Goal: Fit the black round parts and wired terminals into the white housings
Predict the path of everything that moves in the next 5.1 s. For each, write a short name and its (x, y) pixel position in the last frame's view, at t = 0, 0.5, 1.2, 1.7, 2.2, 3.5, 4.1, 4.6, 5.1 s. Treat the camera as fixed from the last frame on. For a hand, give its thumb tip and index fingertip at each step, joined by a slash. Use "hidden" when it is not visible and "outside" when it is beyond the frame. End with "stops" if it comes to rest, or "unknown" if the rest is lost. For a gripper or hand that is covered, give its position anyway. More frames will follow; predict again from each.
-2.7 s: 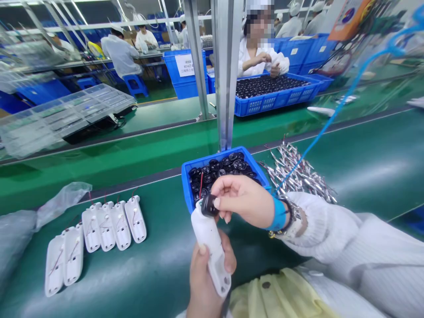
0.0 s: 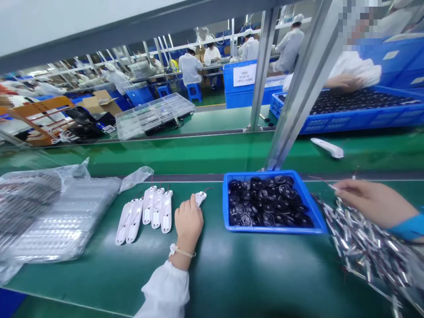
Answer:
white plastic housing: (195, 203) (220, 263) (231, 247) (242, 231) (245, 251) (248, 258) (247, 246) (250, 254) (281, 229)
black round part: hidden hidden hidden hidden hidden (274, 216) (255, 219) (269, 218) hidden
wired metal terminal: (335, 188) (276, 223) (271, 218) (268, 213) hidden hidden hidden hidden hidden
left hand: (198, 209)/(193, 197) (218, 248)/(235, 242) (236, 244)/(236, 229) (252, 242)/(240, 222) (247, 233)/(256, 237) (252, 240)/(263, 239) (255, 244)/(255, 234) (260, 241)/(271, 253) (283, 245)/(276, 213)
right hand: (334, 196)/(332, 195) (292, 230)/(290, 241) (279, 220)/(277, 223) (273, 209)/(271, 212) (259, 222)/(245, 202) (275, 217)/(274, 214) (255, 216)/(253, 216) (270, 209)/(265, 211) (290, 226)/(277, 213)

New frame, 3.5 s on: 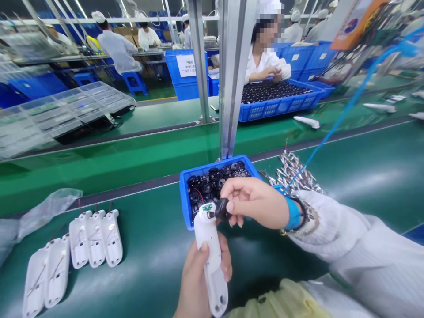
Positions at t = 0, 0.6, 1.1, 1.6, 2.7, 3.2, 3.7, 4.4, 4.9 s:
white plastic housing: (211, 259) (210, 247) (214, 255) (237, 216) hidden hidden hidden hidden hidden
white plastic housing: (112, 238) (112, 238) (112, 238) (112, 238) hidden (137, 224) (205, 263) (214, 233) (214, 230)
black round part: (223, 209) (207, 219) (217, 215) hidden hidden hidden hidden hidden hidden
wired metal terminal: hidden hidden hidden hidden hidden hidden (266, 215) (244, 190) (242, 193)
left hand: (209, 241)/(221, 234) (211, 245)/(214, 231) (214, 240)/(229, 245) (239, 232)/(230, 203) unknown
right hand: (223, 211)/(223, 207) (205, 217)/(206, 216) (217, 204)/(213, 208) (242, 212)/(232, 202) (277, 155)/(275, 153) (278, 163)/(274, 161) (285, 226)/(278, 237) (250, 185)/(248, 185) (246, 189)/(247, 193)

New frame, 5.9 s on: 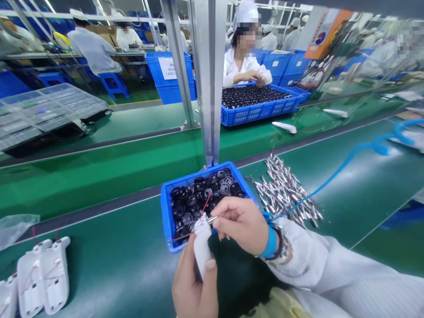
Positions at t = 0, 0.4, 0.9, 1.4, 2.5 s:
white plastic housing: (203, 247) (205, 263) (197, 261) (194, 268) (211, 289)
black round part: hidden hidden hidden (220, 190) (208, 240)
left hand: (209, 256)/(204, 242) (204, 252)/(216, 250) (196, 252)/(206, 246) (192, 258)/(206, 254) (212, 282)/(223, 272)
right hand: (210, 224)/(210, 221) (208, 227)/(198, 229) (220, 179)/(221, 176) (223, 189)/(213, 188) (211, 235)/(209, 233)

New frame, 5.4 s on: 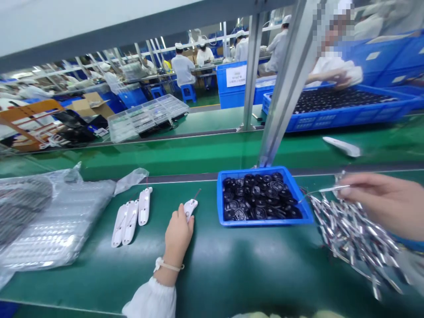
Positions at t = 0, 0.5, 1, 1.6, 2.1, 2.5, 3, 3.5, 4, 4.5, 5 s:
white plastic housing: (187, 213) (242, 290) (241, 250) (274, 271) (268, 240) (260, 236) (258, 240) (257, 242) (267, 257) (277, 262) (273, 249)
black round part: hidden hidden hidden hidden hidden hidden hidden (274, 191) (262, 219) (270, 218) (267, 215)
wired metal terminal: (333, 188) (298, 248) (283, 214) hidden hidden hidden hidden hidden hidden hidden hidden
left hand: (191, 216)/(183, 205) (225, 250)/(244, 240) (245, 253)/(227, 225) (262, 250)/(274, 261) (262, 234)/(267, 240) (253, 227)/(260, 233) (253, 229)/(261, 236) (250, 231)/(258, 234) (255, 242)/(264, 245) (264, 241)/(276, 255) (261, 235)/(273, 245)
right hand: (336, 197)/(338, 189) (326, 262)/(326, 278) (289, 215)/(291, 214) (272, 235)/(269, 235) (261, 217)/(262, 220) (284, 188)/(273, 182) (281, 187)/(266, 183) (277, 192)/(265, 182) (263, 221)/(264, 216) (274, 213)/(265, 210) (266, 214)/(266, 211)

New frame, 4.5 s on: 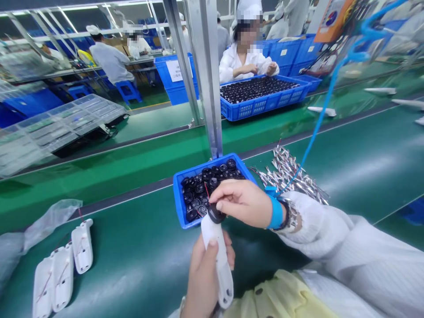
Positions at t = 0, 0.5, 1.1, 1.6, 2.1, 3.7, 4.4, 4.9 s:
white plastic housing: (217, 257) (217, 247) (217, 249) (213, 244) (211, 247) hidden hidden hidden
white plastic housing: (82, 246) (82, 246) (82, 246) (82, 246) (82, 246) hidden (77, 249) (130, 234)
white plastic housing: (63, 278) (63, 278) (63, 278) (63, 278) (63, 278) hidden outside (97, 289)
white plastic housing: (44, 288) (44, 288) (44, 288) (44, 288) (44, 288) hidden outside (76, 293)
black round part: (216, 212) (214, 209) (216, 210) (207, 214) (209, 210) hidden hidden hidden
left hand: (216, 235)/(230, 243) (214, 230)/(228, 234) (210, 235)/(226, 234) (210, 236)/(219, 229) (212, 233)/(222, 232) unknown
right hand: (219, 205)/(211, 206) (213, 209)/(214, 205) (217, 210)/(220, 207) (206, 215)/(209, 210) (211, 201)/(205, 207) (269, 145)/(273, 144) unknown

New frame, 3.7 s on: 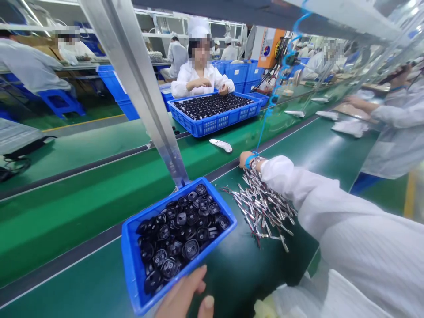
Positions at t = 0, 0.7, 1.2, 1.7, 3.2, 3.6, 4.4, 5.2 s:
black round part: hidden hidden hidden hidden hidden hidden (196, 211) (172, 316)

